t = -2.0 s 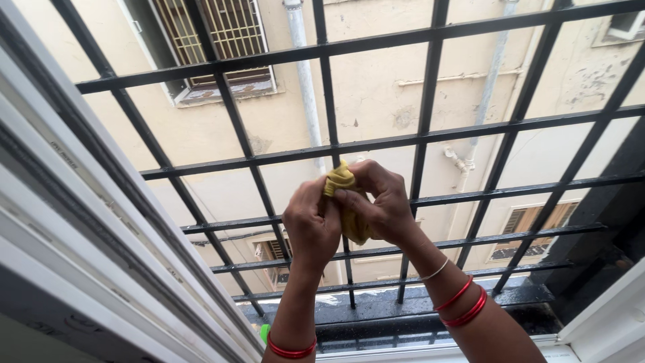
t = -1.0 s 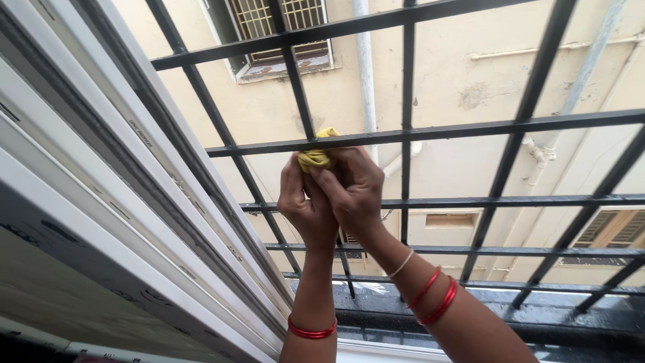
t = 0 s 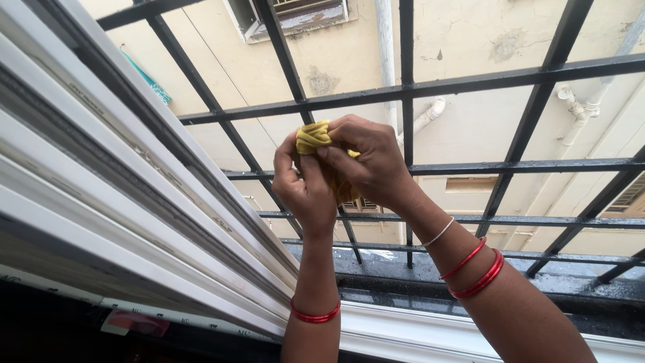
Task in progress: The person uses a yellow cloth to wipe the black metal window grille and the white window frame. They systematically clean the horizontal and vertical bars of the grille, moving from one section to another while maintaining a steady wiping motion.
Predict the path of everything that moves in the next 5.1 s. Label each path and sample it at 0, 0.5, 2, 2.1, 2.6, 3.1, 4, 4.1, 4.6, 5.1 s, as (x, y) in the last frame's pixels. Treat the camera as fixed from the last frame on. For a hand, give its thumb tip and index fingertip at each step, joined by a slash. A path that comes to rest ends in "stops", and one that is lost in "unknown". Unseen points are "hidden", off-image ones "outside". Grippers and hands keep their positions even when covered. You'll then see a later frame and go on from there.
yellow cloth: (319, 146) (307, 160) (260, 159) (260, 159) (296, 159) (561, 143) outside outside (448, 153) (195, 110)
left hand: (305, 151)/(304, 138) (304, 174)/(284, 166) (291, 160)/(250, 161) (297, 160)/(248, 164) (317, 184)/(281, 177) (545, 125)/(544, 83) (635, 103)/(625, 41) (640, 102)/(625, 42) (449, 169)/(427, 142) (235, 167)/(221, 141)
right hand: (322, 148)/(322, 146) (317, 174)/(316, 165) (261, 162)/(267, 155) (264, 163)/(267, 155) (302, 183)/(286, 162) (606, 102)/(627, 91) outside outside (440, 162)/(459, 145) (194, 130)/(191, 110)

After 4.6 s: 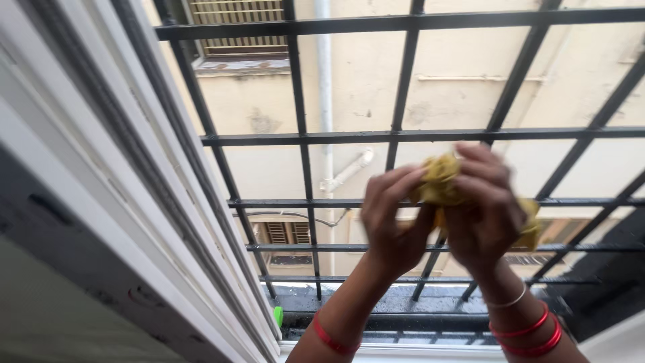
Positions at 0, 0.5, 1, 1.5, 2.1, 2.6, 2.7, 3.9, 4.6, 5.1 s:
yellow cloth: (441, 185) (178, 141) (194, 139) (215, 131) (256, 156) (342, 215) (342, 217) (319, 183) (344, 178) (335, 205)
left hand: (438, 199)/(421, 176) (220, 203)/(198, 176) (248, 177)/(226, 155) (254, 185)/(233, 155) (282, 191)/(271, 180) (308, 188)/(297, 186) (315, 192)/(305, 187) (301, 144)/(284, 129) (314, 142)/(306, 133) (316, 143)/(295, 129)
right hand: (439, 191)/(452, 177) (177, 162)/(176, 140) (203, 152)/(221, 152) (218, 135)/(228, 133) (241, 152)/(255, 150) (373, 176)/(378, 181) (375, 180)/(384, 182) (297, 144)/(301, 131) (348, 141)/(363, 141) (307, 143)/(317, 141)

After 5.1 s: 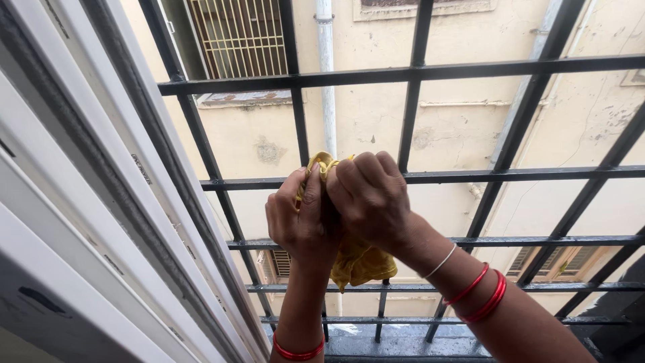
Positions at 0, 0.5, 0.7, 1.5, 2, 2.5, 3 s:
yellow cloth: (353, 247) (363, 251) (384, 245) (472, 226) (437, 239) (484, 234) (566, 234)
left hand: (334, 181)/(314, 167) (335, 180)/(317, 167) (364, 179)/(349, 164) (463, 180)/(451, 163) (434, 174)/(420, 161) (487, 186)/(473, 162) (558, 159)/(544, 170)
right hand: (326, 181)/(336, 180) (332, 189)/(343, 181) (360, 193)/(380, 183) (463, 172)/(487, 174) (422, 167)/(442, 177) (470, 179)/(491, 173) (562, 164)/(584, 155)

